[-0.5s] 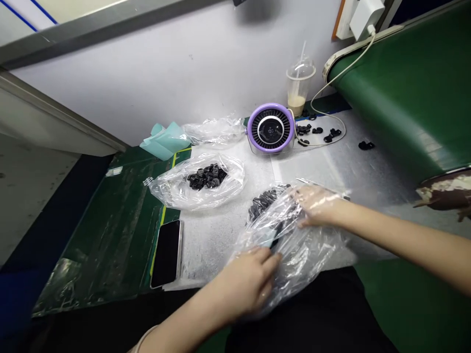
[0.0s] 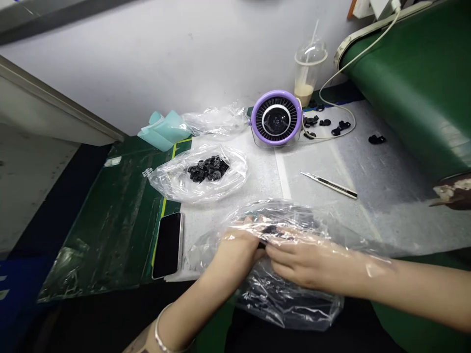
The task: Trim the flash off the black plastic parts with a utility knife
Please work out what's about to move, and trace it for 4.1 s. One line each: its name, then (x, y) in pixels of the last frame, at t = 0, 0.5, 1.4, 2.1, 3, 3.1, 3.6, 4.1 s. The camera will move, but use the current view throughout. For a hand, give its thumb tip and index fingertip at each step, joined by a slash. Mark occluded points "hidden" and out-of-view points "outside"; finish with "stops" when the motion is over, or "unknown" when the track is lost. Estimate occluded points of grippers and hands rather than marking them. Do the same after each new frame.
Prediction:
large clear plastic bag: (283, 263) (284, 235) (285, 235) (274, 238) (273, 230) stops
black and white utility knife: (331, 185) (331, 185) (331, 185) (331, 185) (332, 179) (351, 178) (324, 249) (323, 272)
black plastic part: hidden hidden hidden hidden (266, 241) (268, 242) (277, 273) (283, 281)
left hand: (257, 247)/(263, 222) (261, 244)/(268, 206) (241, 203)/(255, 197) (232, 225)/(236, 216) (270, 240)/(273, 237) (272, 243)/(275, 241) (276, 261)/(284, 245) (285, 263)/(278, 256)
right hand: (289, 251)/(271, 253) (285, 229)/(276, 211) (303, 192)/(288, 186) (298, 262)/(285, 209) (319, 176)/(322, 170) (333, 181)/(332, 176) (291, 261)/(283, 245) (289, 285)/(274, 283)

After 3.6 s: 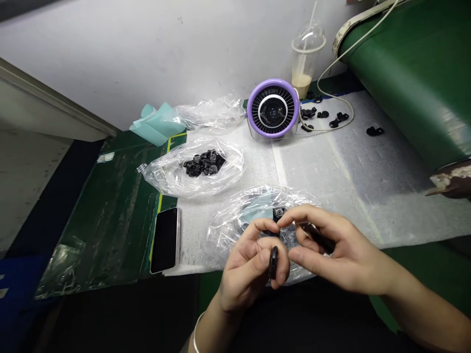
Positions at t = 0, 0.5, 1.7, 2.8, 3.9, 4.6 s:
black and white utility knife: (321, 239) (320, 261) (332, 249) (344, 247) (344, 244) (331, 217)
black plastic part: (273, 263) (279, 271) (274, 256) (278, 255) (281, 256) (280, 243)
left hand: (272, 251)/(280, 235) (281, 253)/(274, 247) (273, 255)/(282, 251) (272, 259)/(282, 252) (273, 258)/(283, 253) (278, 258)/(275, 229)
right hand: (287, 251)/(278, 235) (285, 274)/(269, 273) (285, 262)/(290, 263) (288, 256)/(300, 272) (290, 259)/(301, 267) (308, 216)/(312, 203)

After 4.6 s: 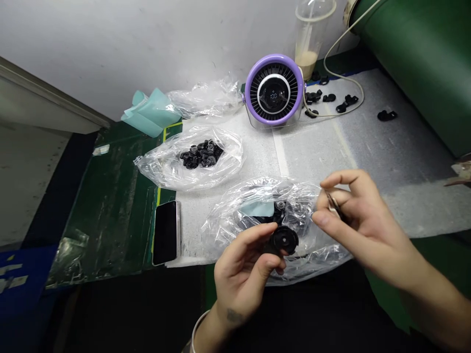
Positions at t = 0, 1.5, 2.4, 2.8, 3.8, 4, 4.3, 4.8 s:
black and white utility knife: (339, 211) (380, 219) (391, 217) (393, 217) (387, 221) (386, 219) (390, 217) (394, 216)
black plastic part: (282, 241) (282, 246) (290, 255) (290, 253) (288, 249) (290, 251) (291, 252) (294, 255)
left hand: (280, 257)/(276, 226) (285, 267)/(276, 232) (290, 282)/(286, 240) (290, 282)/(285, 240) (291, 274)/(284, 238) (293, 277)/(287, 238) (292, 279)/(287, 239) (295, 283)/(293, 242)
right hand: (313, 211)/(318, 197) (315, 259)/(306, 264) (322, 279)/(317, 282) (331, 274)/(315, 273) (321, 268)/(310, 268) (322, 268)/(312, 271) (328, 270)/(318, 277) (326, 279)/(326, 284)

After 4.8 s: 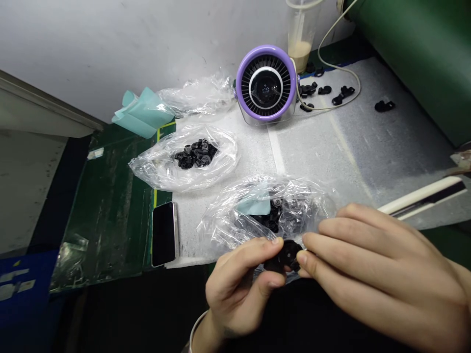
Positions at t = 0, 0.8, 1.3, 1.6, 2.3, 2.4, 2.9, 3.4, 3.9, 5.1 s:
black and white utility knife: (388, 213) (349, 234) (363, 236) (369, 236) (361, 215) (350, 217) (321, 244) (319, 244) (316, 252) (323, 270)
black plastic part: (285, 256) (279, 253) (274, 259) (273, 256) (281, 268) (279, 263) (282, 261) (278, 248) (277, 247) (279, 259)
left hand: (286, 286)/(283, 243) (279, 267)/(281, 237) (269, 255)/(279, 250) (268, 252)/(279, 247) (267, 258)/(284, 255) (268, 258)/(285, 256) (277, 257)/(293, 257) (280, 257)/(283, 256) (265, 250)/(272, 236) (266, 269)/(274, 255)
right hand: (317, 280)/(319, 284) (317, 240)/(302, 223) (334, 270)/(301, 260) (335, 274)/(298, 262) (319, 237)/(297, 239) (317, 226)/(298, 224) (283, 246)/(298, 254) (279, 250)/(287, 256) (278, 249)/(292, 263) (300, 252)/(282, 252)

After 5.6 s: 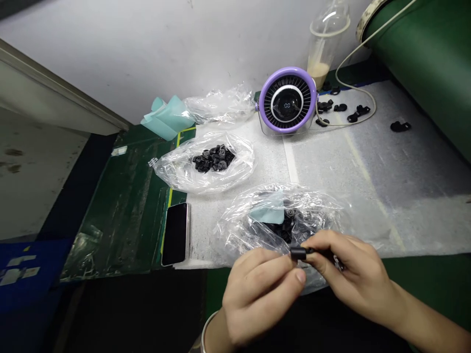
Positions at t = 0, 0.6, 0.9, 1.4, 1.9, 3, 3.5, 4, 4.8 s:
black and white utility knife: (339, 263) (352, 233) (344, 231) hidden hidden (409, 262) (413, 260) (424, 263) (386, 254)
black plastic part: hidden hidden hidden outside (405, 150) (298, 268) (297, 264) (300, 261) (302, 252)
left hand: (293, 275)/(303, 269) (223, 185)/(217, 172) (286, 214)/(296, 211) (285, 207)/(293, 204) (305, 238)/(323, 236) (294, 267)/(305, 268) (292, 267)/(301, 261) (297, 264)/(307, 262) (298, 254)/(317, 249)
right hand: (310, 251)/(304, 258) (323, 230)/(323, 223) (331, 224)/(320, 215) outside (422, 157)/(399, 154) (322, 283)/(317, 292) (314, 279)/(309, 284) (324, 279)/(322, 289) (333, 262)/(311, 273)

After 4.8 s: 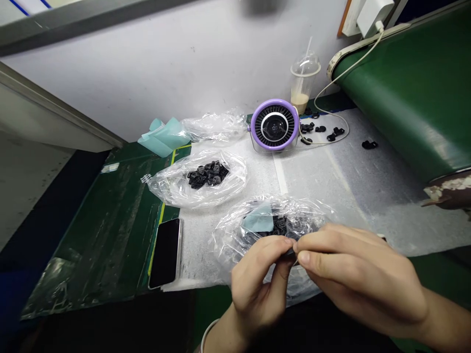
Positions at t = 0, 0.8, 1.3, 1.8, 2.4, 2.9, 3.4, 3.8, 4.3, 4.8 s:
black and white utility knife: (350, 246) (363, 244) (370, 243) (381, 244) (381, 247) (388, 244) (388, 242) (385, 240) (381, 243) (387, 243)
black plastic part: (289, 254) (293, 255) (300, 263) (298, 260) (296, 260) (301, 262) (303, 264) (304, 265) stops
left hand: (286, 257)/(300, 248) (290, 267)/(292, 258) (291, 270)/(293, 258) (294, 277)/(290, 258) (293, 279)/(285, 260) (296, 282)/(293, 262) (298, 278)/(302, 262) (301, 283)/(299, 268) (301, 287)/(298, 266) (303, 287)/(299, 268)
right hand: (314, 259)/(294, 266) (330, 244)/(338, 244) (324, 286)/(321, 271) (313, 275)/(319, 288) (314, 274)/(326, 293) (318, 284)/(332, 300) (318, 284)/(336, 301) (320, 280)/(337, 299) (319, 278)/(339, 303) (318, 286)/(339, 307)

